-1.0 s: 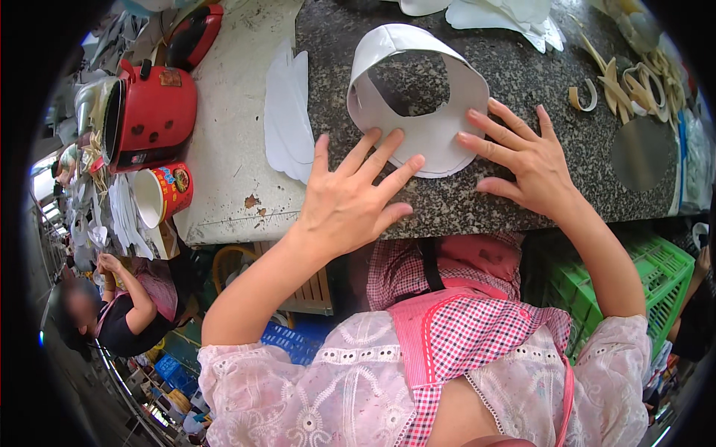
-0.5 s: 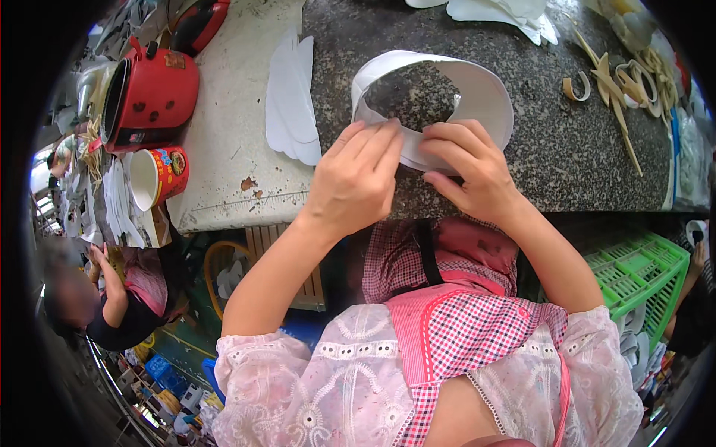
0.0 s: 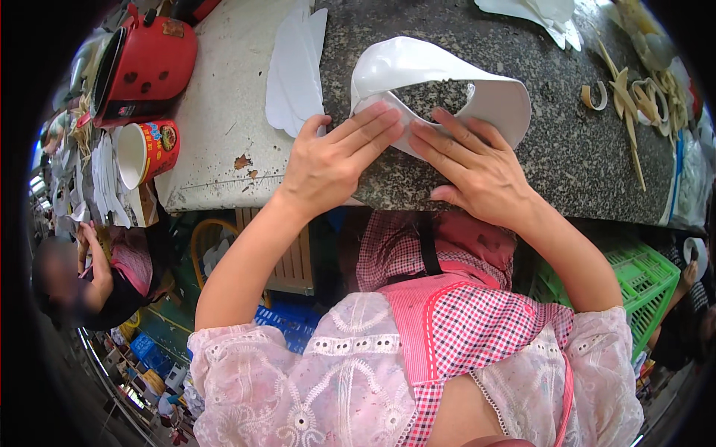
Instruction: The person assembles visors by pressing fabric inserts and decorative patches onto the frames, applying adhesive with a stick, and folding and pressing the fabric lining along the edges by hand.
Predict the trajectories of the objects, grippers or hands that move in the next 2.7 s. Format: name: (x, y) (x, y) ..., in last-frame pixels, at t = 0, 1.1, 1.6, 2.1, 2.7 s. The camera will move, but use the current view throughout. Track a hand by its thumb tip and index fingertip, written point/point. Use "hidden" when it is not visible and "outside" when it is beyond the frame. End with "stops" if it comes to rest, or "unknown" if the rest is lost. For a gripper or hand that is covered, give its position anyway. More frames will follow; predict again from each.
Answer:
white visor with rhinestone bow: (434, 94) (427, 119) (165, 398) (226, 370) (241, 384)
left hand: (354, 143)/(394, 124) (360, 141)/(378, 106) (169, 406)/(165, 399) (229, 365)/(228, 368) (233, 383)/(233, 388)
right hand: (441, 191)/(419, 137) (505, 93)/(483, 79) (360, 106)/(347, 101) (368, 130)/(357, 124) (379, 90)/(369, 63)

